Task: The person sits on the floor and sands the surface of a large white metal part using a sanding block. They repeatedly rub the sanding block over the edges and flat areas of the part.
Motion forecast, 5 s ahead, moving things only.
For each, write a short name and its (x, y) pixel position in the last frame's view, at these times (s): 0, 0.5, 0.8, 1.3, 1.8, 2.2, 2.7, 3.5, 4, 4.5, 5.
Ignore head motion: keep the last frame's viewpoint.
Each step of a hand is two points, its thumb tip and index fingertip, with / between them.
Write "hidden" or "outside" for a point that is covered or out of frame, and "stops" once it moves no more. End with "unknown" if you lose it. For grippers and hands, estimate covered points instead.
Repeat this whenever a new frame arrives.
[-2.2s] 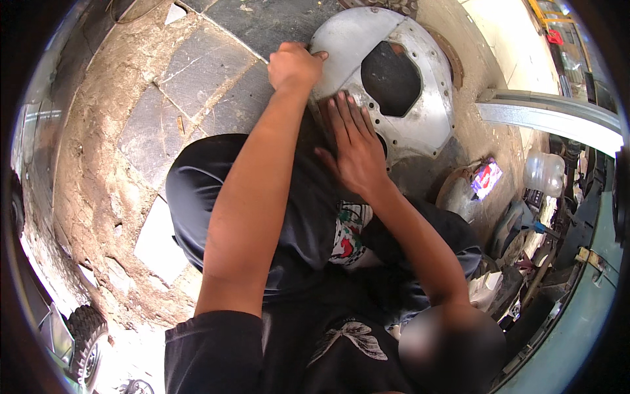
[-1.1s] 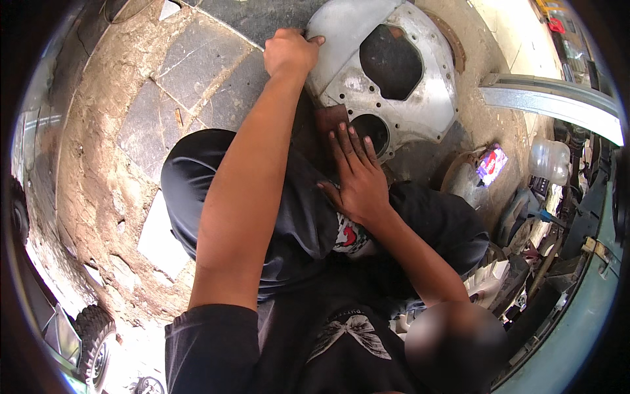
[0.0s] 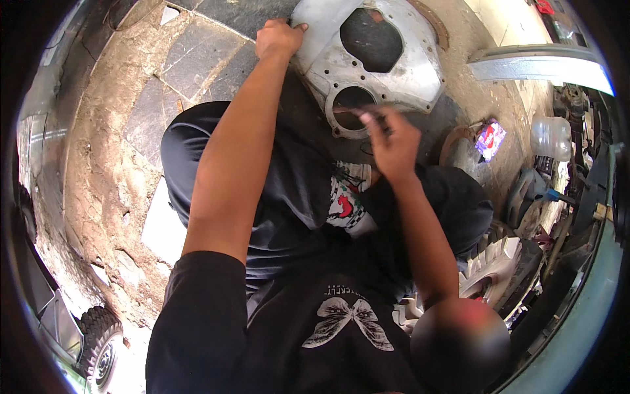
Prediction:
reddish-brown sandpaper piece: (366, 110) (375, 115) (356, 124) (351, 128) (351, 128) (351, 120) (346, 115) (356, 132) (402, 134) (382, 131) (390, 129)
left hand: (308, 25)/(281, 20) (339, 60)/(322, 30) (328, 45)/(289, 17) (336, 44)/(282, 18) (331, 45)/(280, 20) (336, 44)/(285, 21) (328, 42)/(279, 18) (320, 43)/(277, 16) (327, 41)/(277, 18) (320, 40)/(269, 13) (325, 41)/(275, 16)
right hand: (367, 119)/(368, 113) (368, 116)/(376, 109) (341, 133)/(365, 126) (332, 127)/(400, 106) (330, 130)/(405, 112) (333, 120)/(404, 99) (329, 121)/(389, 96) (347, 133)/(368, 121) (397, 123)/(402, 120) (373, 128)/(390, 129) (372, 131)/(385, 128)

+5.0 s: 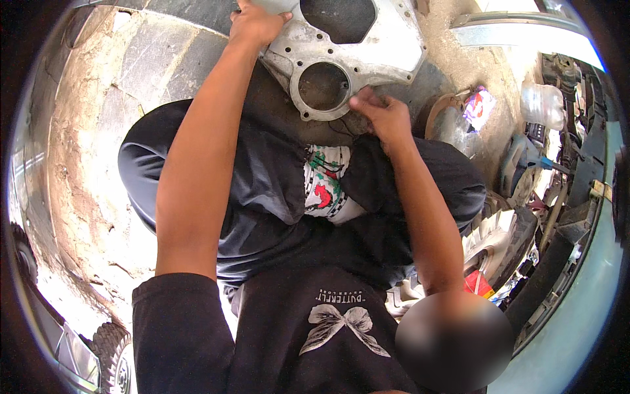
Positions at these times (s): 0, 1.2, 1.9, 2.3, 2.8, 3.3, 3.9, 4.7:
reddish-brown sandpaper piece: (367, 101) (359, 100) (370, 80) (367, 81) (358, 66) (364, 90) (379, 61) (355, 54)
left hand: (287, 14)/outside (280, 13)/outside (289, 15)/outside (285, 16)/outside (291, 15)/outside (286, 15)/outside (369, 46)/(363, 35) (354, 40)/(350, 41)
right hand: (348, 106)/(362, 100) (340, 106)/(368, 106) (352, 67)/(399, 80) (348, 73)/(408, 97) (339, 61)/(407, 91) (347, 81)/(389, 95) (393, 46)/(381, 45) (371, 45)/(366, 44)

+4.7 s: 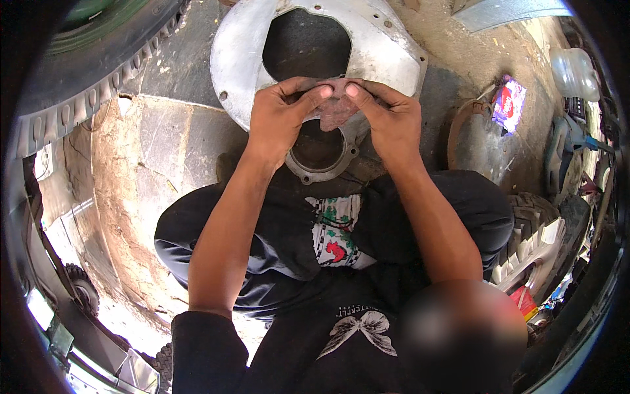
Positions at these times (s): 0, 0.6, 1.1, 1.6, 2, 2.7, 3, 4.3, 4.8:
reddish-brown sandpaper piece: (337, 102) (353, 99) (344, 101) (344, 92) (347, 83) (340, 87) (332, 89) (326, 110) (326, 111)
left hand: (328, 89)/(329, 87) (339, 105)/(337, 93) (332, 99)/(329, 92) (332, 107)/(329, 95) (333, 106)/(327, 71) (326, 99)/(325, 66) (323, 91)/(320, 69) (321, 85)/(320, 77) (324, 87)/(320, 72)
right hand: (347, 89)/(347, 84) (365, 77)/(362, 75) (353, 85)/(351, 78) (351, 85)/(355, 68) (354, 82)/(376, 50) (336, 104)/(342, 69) (336, 108)/(335, 75) (342, 89)/(340, 81) (342, 90)/(342, 88)

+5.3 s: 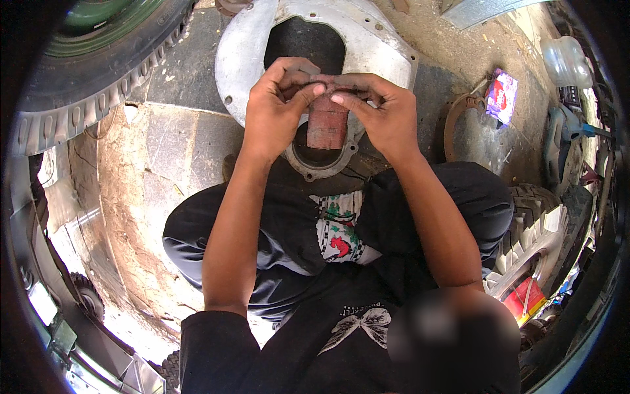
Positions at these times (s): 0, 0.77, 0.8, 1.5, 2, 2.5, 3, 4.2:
left hand: (321, 87)/(319, 71) (318, 99)/(319, 86) (317, 99)/(319, 86) (321, 101)/(319, 90) (314, 98)/(314, 87) (312, 101)/(316, 88) (315, 103)/(318, 89) (322, 116)/(328, 101)
right hand: (336, 100)/(336, 81) (339, 102)/(339, 88) (339, 102)/(339, 89) (338, 106)/(336, 92) (333, 107)/(336, 94) (337, 106)/(340, 96) (335, 108)/(341, 99) (338, 117)/(353, 105)

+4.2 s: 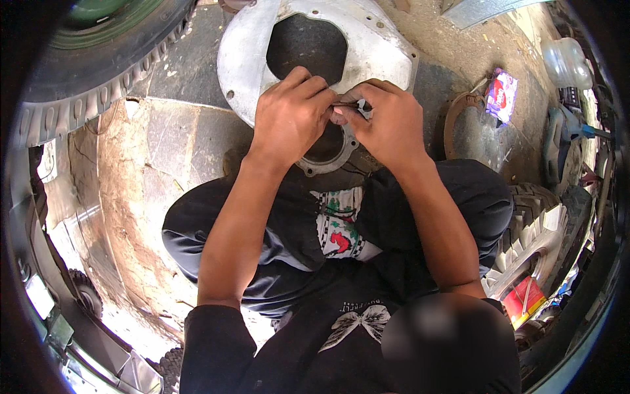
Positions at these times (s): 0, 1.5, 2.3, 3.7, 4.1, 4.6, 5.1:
reddish-brown sandpaper piece: (341, 109) (341, 110) (345, 87) (317, 3) (317, 1) (307, 10) (305, 3)
left hand: (323, 112)/(329, 96) (325, 117)/(334, 100) (333, 98)/(327, 85) (271, 64)/(265, 56) (288, 68)/(282, 57) (286, 74)/(282, 61) (290, 75)/(283, 61)
right hand: (339, 112)/(354, 101) (342, 118)/(347, 108) (340, 92)/(341, 86) (299, 11)/(311, 2) (297, 7)/outside (287, 16)/(297, 7) (298, 10)/(297, 5)

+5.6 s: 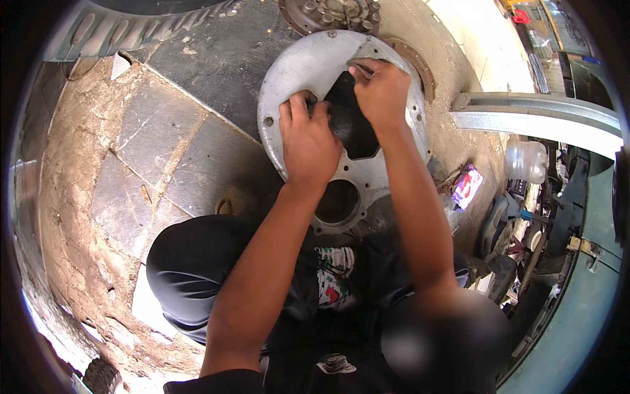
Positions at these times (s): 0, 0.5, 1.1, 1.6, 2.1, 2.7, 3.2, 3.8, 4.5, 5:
reddish-brown sandpaper piece: (361, 69) (375, 61) (370, 62) (364, 65) (359, 71) (363, 60) (362, 58) (360, 70) (378, 53) (376, 57)
left hand: (326, 122)/(326, 107) (325, 126)/(325, 109) (324, 125)/(325, 109) (325, 125)/(326, 108) (326, 126)/(326, 109) (325, 127)/(326, 111) (324, 130)/(326, 107) (328, 138)/(325, 110) (326, 126)/(326, 108) (323, 134)/(325, 109)
right hand: (351, 71)/(355, 65) (361, 61)/(369, 58) (357, 63)/(364, 58) (350, 66)/(357, 59) (345, 70)/(350, 64) (351, 59)/(356, 56) (349, 57)/(358, 55) (349, 64)/(356, 60) (364, 49)/(372, 48) (359, 50)/(371, 49)

